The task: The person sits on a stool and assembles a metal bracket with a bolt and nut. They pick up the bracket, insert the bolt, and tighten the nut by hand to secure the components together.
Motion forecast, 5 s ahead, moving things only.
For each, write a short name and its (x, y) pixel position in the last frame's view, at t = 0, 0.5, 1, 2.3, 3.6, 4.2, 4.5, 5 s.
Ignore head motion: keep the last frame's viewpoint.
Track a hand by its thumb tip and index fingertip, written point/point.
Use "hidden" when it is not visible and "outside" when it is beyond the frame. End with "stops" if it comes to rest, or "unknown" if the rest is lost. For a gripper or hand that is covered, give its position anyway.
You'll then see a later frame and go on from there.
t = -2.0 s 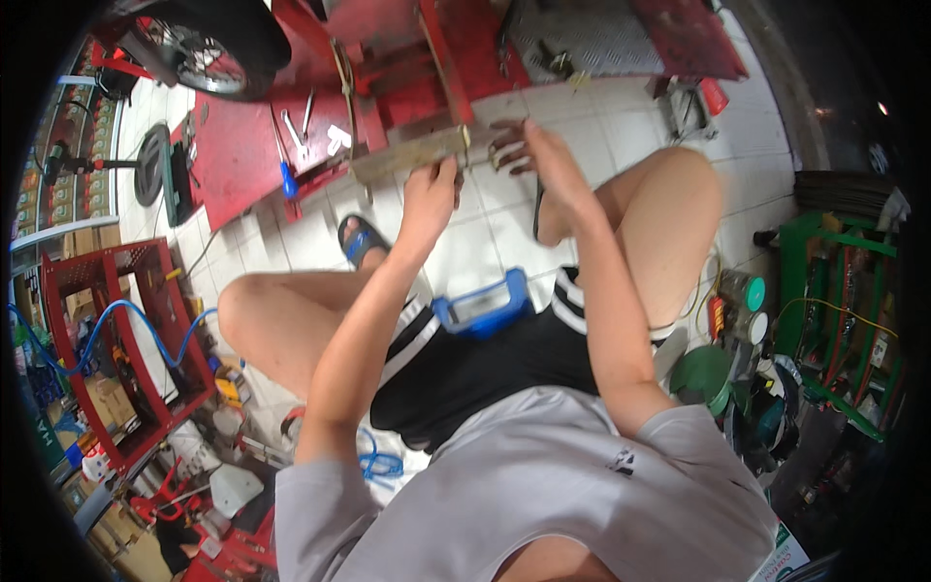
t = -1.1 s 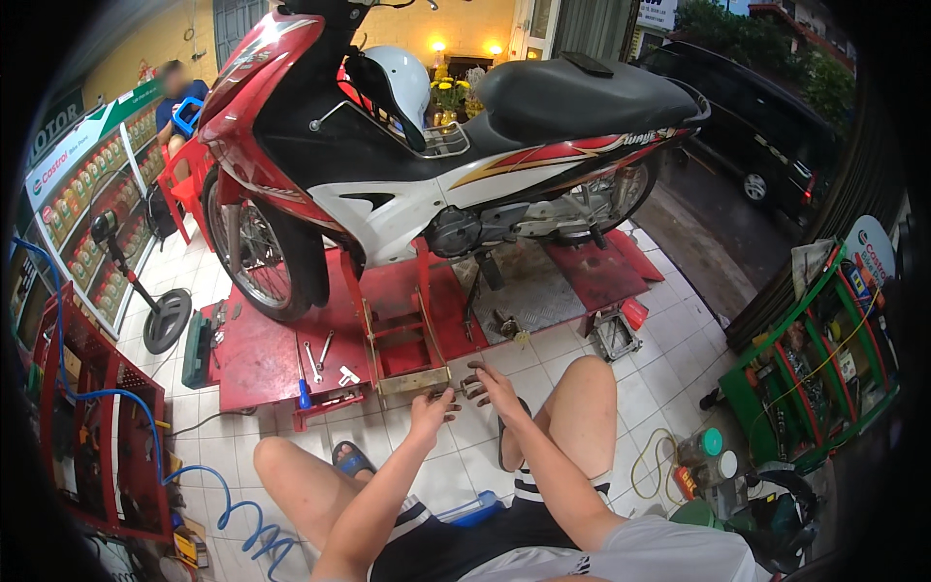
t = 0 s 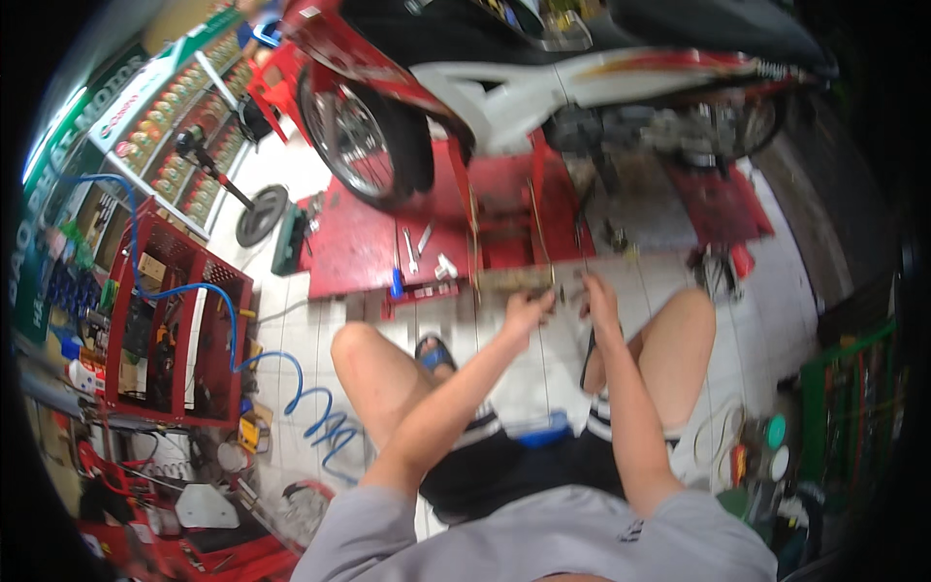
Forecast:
left hand: (553, 294)/(550, 293) (547, 294)/(544, 295) (532, 298)/(532, 296) (527, 293)/(527, 306) (530, 295)/(531, 302) (534, 298)/(534, 294) stops
right hand: (586, 277)/(576, 273) (580, 278)/(569, 277) (574, 275)/(562, 277) (579, 266)/(555, 267) stops

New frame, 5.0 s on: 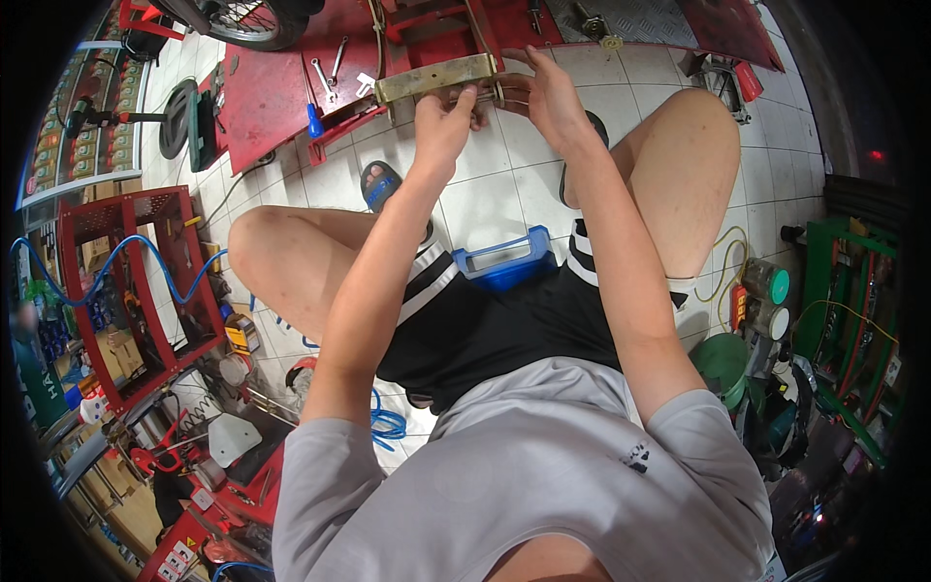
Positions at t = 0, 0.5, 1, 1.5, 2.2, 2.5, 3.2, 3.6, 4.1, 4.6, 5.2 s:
metal T-handle bolt: hidden hidden hidden hidden (555, 11) (431, 154) (390, 122) (395, 118) (392, 123) (387, 124) (377, 130)
left hand: (478, 92)/(481, 90) (482, 94)/(485, 94) (485, 105)/(474, 109) (471, 180)/(455, 170) (408, 146)/(400, 143) (399, 179)/(411, 134) (369, 135)/(373, 125) (366, 131)/(370, 112) (372, 136)/(374, 118) (364, 133)/(368, 121) (366, 141)/(371, 126)
right hand: (530, 49)/(500, 52) (527, 53)/(497, 58) (513, 70)/(508, 78) (543, 38)/(555, 34) (571, 24)/(572, 31) (458, 156)/(464, 158) (425, 120)/(419, 112) (419, 124)/(421, 109) (406, 123)/(399, 120) (403, 137)/(393, 121) (387, 129)/(383, 129)

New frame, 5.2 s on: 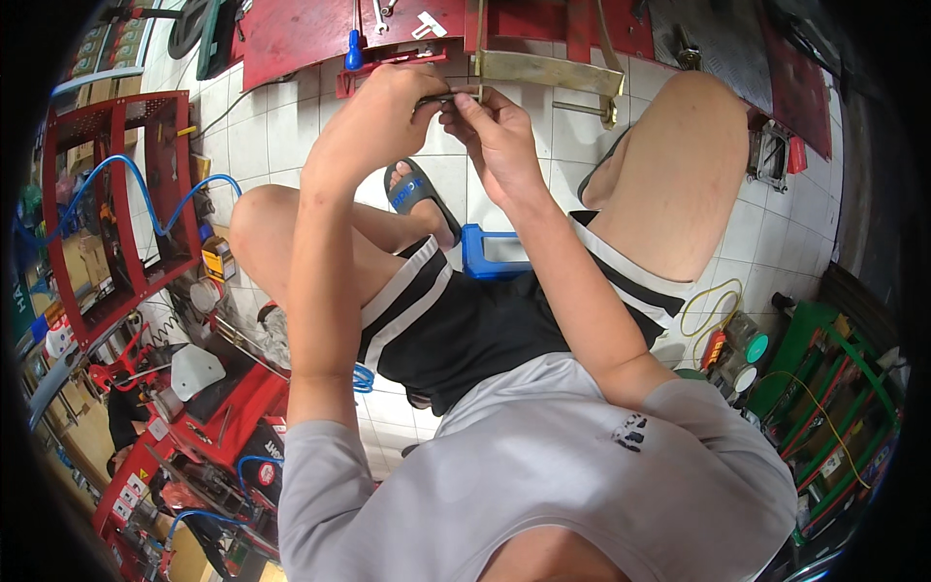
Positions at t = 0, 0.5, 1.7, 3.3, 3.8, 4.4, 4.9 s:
left hand: (432, 106)/(442, 88) (432, 107)/(442, 92) (440, 95)/(451, 69) (434, 77)/(423, 105) (403, 59)/(417, 53) (439, 85)/(444, 83) (400, 47)/(414, 50)
right hand: (461, 98)/(453, 95) (457, 104)/(454, 94) (479, 112)/(468, 93) (492, 92)/(489, 91) stops

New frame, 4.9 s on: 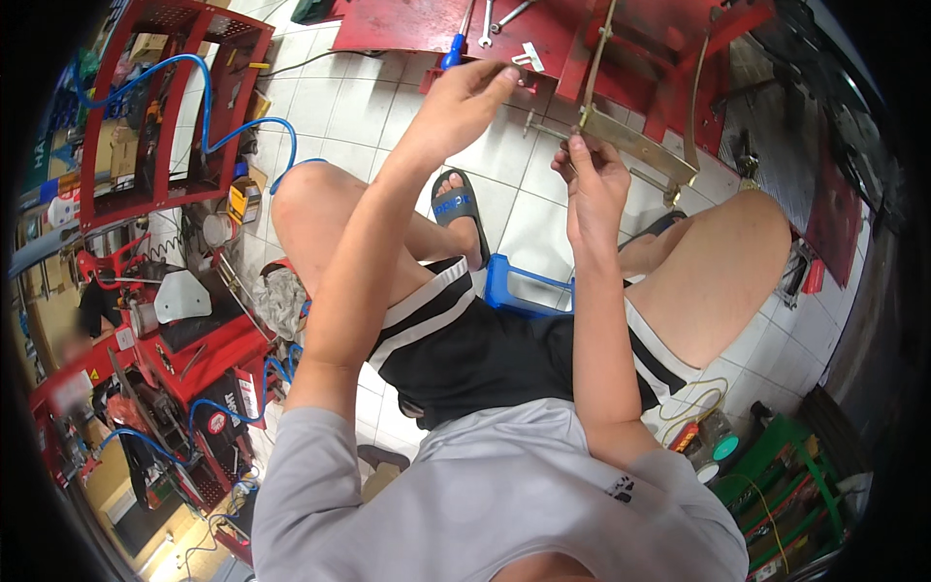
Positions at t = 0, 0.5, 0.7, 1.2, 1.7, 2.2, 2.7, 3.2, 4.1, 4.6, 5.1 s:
metal T-handle bolt: (548, 131) (546, 130) (546, 129) (548, 127) (546, 127) (545, 125) (550, 128) (550, 126) (548, 117) (540, 112) (545, 128)
left hand: (517, 70)/(523, 77) (513, 64)/(524, 76) (510, 64)/(524, 76) (535, 108)/(534, 112) (506, 83)/(529, 77) (512, 85)/(516, 122) (499, 81)/(511, 56) (530, 86)/(524, 121) (523, 70)/(537, 81) (498, 56)/(513, 62) (521, 70)/(532, 89)
right hand: (575, 138)/(572, 137) (571, 138)/(569, 134) (570, 137)/(569, 135) (571, 137)/(570, 133) (569, 136)/(568, 135) (569, 135)/(567, 132) (575, 136)/(571, 137) (579, 140)/(574, 151) (565, 121)/(564, 115) (551, 119)/(551, 115) (563, 135)/(561, 133)

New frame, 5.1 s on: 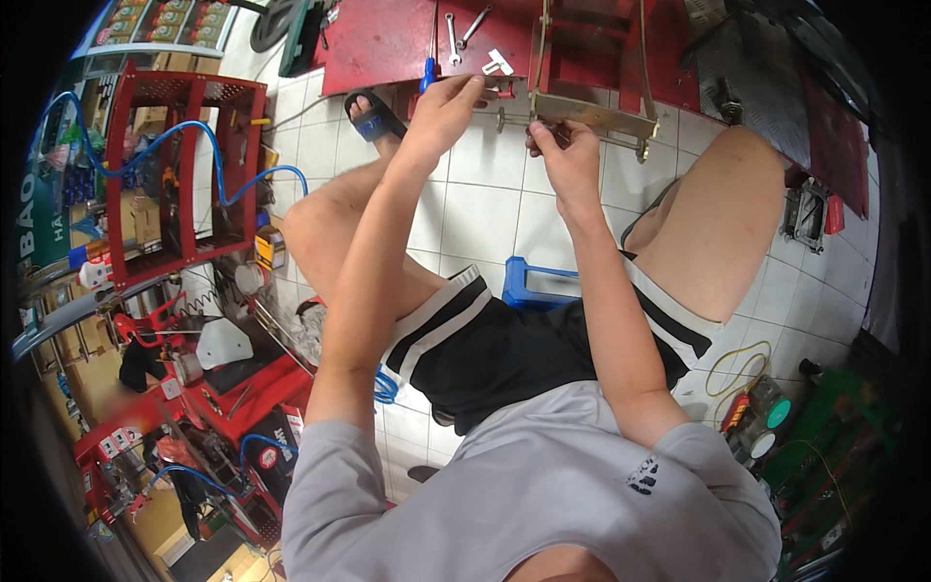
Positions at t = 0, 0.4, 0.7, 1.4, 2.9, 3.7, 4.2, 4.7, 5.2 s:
metal T-handle bolt: (514, 122) (514, 122) (514, 123) (514, 121) (517, 123) (521, 122) (544, 122) (533, 116) (527, 119)
left hand: (477, 75)/(494, 89) (467, 75)/(490, 81) (476, 79)/(495, 85) (458, 66)/(477, 71) (476, 79)/(489, 81) (481, 82)/(489, 79) (509, 87)/(511, 91) (497, 68)/(510, 75) (486, 74)/(505, 85)
right hand: (533, 124)/(532, 123) (535, 124)/(532, 122) (534, 125)/(531, 123) (532, 126)/(530, 125) (535, 128)/(535, 122) (538, 130)/(540, 117) (561, 118)/(559, 106) (569, 114)/(566, 102) (548, 124)/(551, 112)

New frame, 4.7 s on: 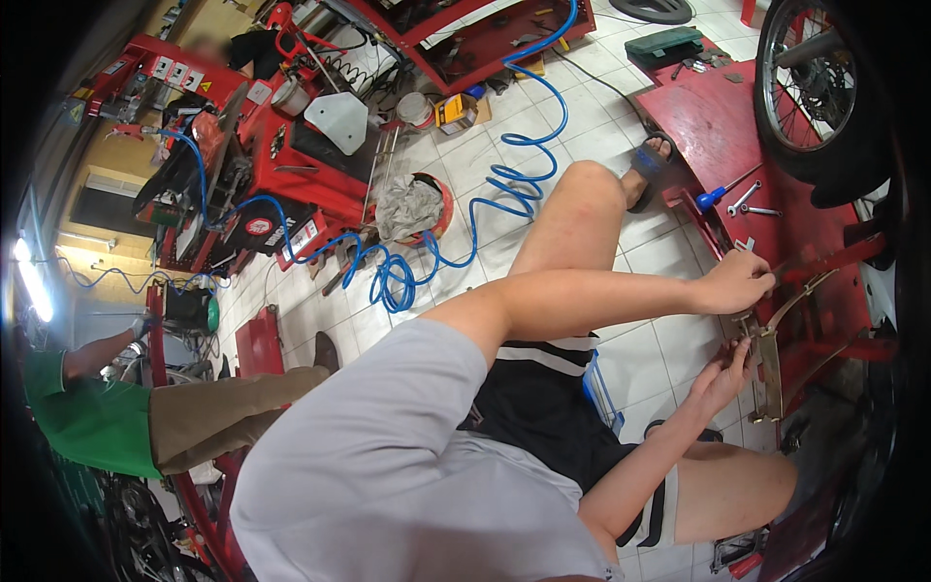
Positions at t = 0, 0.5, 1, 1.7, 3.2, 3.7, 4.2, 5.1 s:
left hand: (771, 287)/(764, 293) (761, 277)/(755, 291) (761, 287)/(756, 291) (762, 279)/(755, 286) (758, 272)/(756, 278) (759, 271)/(758, 281) (758, 278)/(755, 288) (756, 284)/(752, 290)
right hand: (745, 341)/(751, 332) (738, 336)/(745, 331) stops

